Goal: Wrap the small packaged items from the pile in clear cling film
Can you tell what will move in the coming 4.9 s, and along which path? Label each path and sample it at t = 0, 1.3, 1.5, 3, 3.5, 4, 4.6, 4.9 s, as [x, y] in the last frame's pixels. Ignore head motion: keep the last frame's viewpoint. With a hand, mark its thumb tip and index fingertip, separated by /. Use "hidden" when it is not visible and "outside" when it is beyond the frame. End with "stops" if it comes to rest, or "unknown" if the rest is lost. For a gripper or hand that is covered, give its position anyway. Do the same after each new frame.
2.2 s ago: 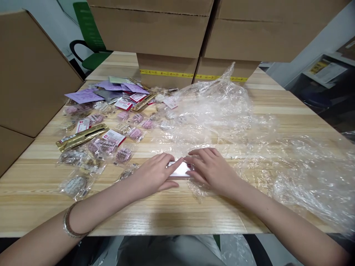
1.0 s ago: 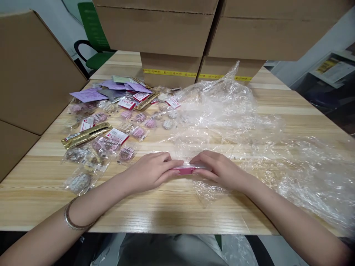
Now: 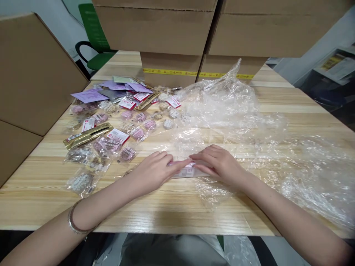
pink and white packet in cling film: [187, 169] [187, 164] [186, 165] [212, 160] [286, 89] [270, 88] [252, 88] [252, 88]
large clear cling film sheet: [220, 104] [220, 104] [220, 104] [220, 104] [220, 104] [220, 104] [217, 98] [201, 99]
left hand: [175, 170]/[189, 159] [172, 167]/[181, 155] [182, 172]/[183, 152] [200, 159]/[216, 151] [176, 151]/[187, 145] [175, 148]/[185, 142] [188, 163]/[196, 156] [180, 150]/[184, 137]
right hand: [195, 168]/[191, 160] [193, 174]/[185, 159] [192, 171]/[187, 159] [231, 166]/[217, 165] [301, 92]/[294, 95] unknown

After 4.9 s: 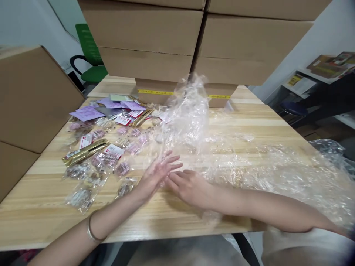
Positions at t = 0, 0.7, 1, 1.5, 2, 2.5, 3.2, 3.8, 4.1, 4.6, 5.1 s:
bunch of purple sachets: [112, 103] [112, 103] [112, 103] [112, 103] [112, 103] [112, 103] [124, 100] [183, 173] [188, 177] [185, 171] [184, 161]
large clear cling film sheet: [186, 122] [137, 135] [173, 150] [180, 159] [177, 160] [177, 160] [177, 160] [177, 160] [184, 164] [182, 169] [178, 169]
right hand: [172, 188]/[161, 183] [192, 148]/[166, 160] [233, 104]/[194, 109] [205, 148]/[198, 150] [220, 139]/[236, 121] [193, 156]/[183, 142] [191, 161]/[189, 138] [203, 170]/[202, 162] [202, 193]/[198, 180] [214, 184]/[215, 187] [215, 193]/[195, 190]

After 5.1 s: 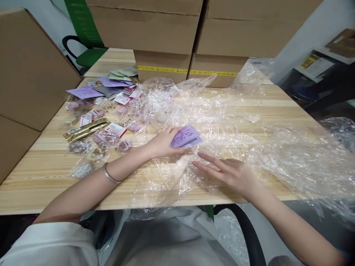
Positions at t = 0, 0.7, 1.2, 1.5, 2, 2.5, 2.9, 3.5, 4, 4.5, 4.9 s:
bunch of purple sachets: [186, 137] [183, 135] [183, 136] [184, 138] [185, 143] [205, 155] [201, 155] [201, 155] [201, 155] [185, 144] [188, 140]
large clear cling film sheet: [180, 140] [183, 137] [183, 137] [182, 138] [184, 140] [192, 146] [194, 141] [183, 133] [175, 132] [176, 127] [177, 126]
left hand: [188, 149]/[185, 128] [185, 146]/[182, 126] [184, 148]/[182, 127] [187, 151]/[183, 127] [182, 156]/[184, 130] [212, 169]/[205, 140] [200, 212]/[195, 170] [150, 130]/[147, 140] [138, 136]/[131, 134] [169, 160]/[182, 145] [155, 147]/[168, 142]
right hand: [217, 166]/[197, 163] [185, 159]/[188, 139] [194, 148]/[190, 143] [205, 146]/[205, 146] [228, 161]/[228, 159] [216, 186]/[217, 187] [208, 148]/[221, 153] [211, 125]/[215, 131] [205, 130]/[216, 131] [197, 161]/[182, 144] [204, 147]/[189, 135]

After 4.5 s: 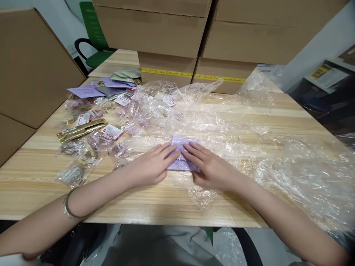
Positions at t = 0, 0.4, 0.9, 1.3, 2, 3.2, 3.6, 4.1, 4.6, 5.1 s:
bunch of purple sachets: [184, 154] [188, 149] [197, 143] [196, 148] [190, 150] [189, 148] [191, 143] [197, 142] [202, 122] [202, 108]
large clear cling film sheet: [175, 133] [177, 132] [180, 135] [177, 141] [178, 141] [184, 141] [184, 137] [186, 134] [183, 117] [188, 112]
left hand: [166, 168]/[181, 153] [151, 153]/[166, 148] unknown
right hand: [196, 172]/[181, 152] [205, 157]/[190, 143] [222, 143]/[210, 139] [217, 140]/[224, 147] [218, 154]/[201, 146] [223, 146]/[218, 151] [219, 142]/[223, 133] [213, 144]/[203, 134] [219, 126]/[216, 107] [232, 122]/[223, 107]

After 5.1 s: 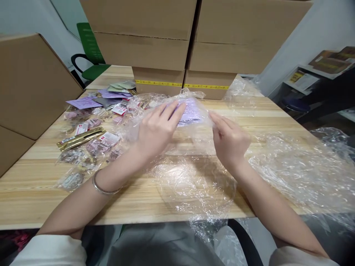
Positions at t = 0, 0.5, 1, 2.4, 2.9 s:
bunch of purple sachets: [186, 113] [166, 97] [170, 104] [199, 124] [192, 132]
large clear cling film sheet: [177, 117] [178, 111] [159, 108] [199, 124] [192, 132]
left hand: [171, 121]/[187, 106] [154, 112]/[171, 90] [167, 119]/[179, 97] [197, 130]/[184, 106] [196, 133]/[195, 124]
right hand: [215, 124]/[207, 111] [202, 136]/[199, 134] [211, 129]/[235, 96] [207, 126]/[197, 120] [202, 129]/[194, 125]

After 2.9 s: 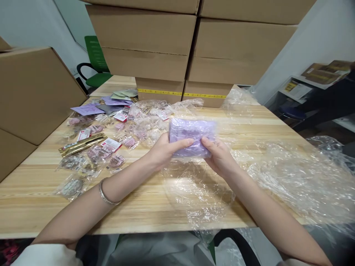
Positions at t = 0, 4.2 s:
left hand: [196, 140]/[195, 132] [188, 159]/[188, 149]
right hand: [202, 137]/[194, 133] [221, 108]/[223, 105]

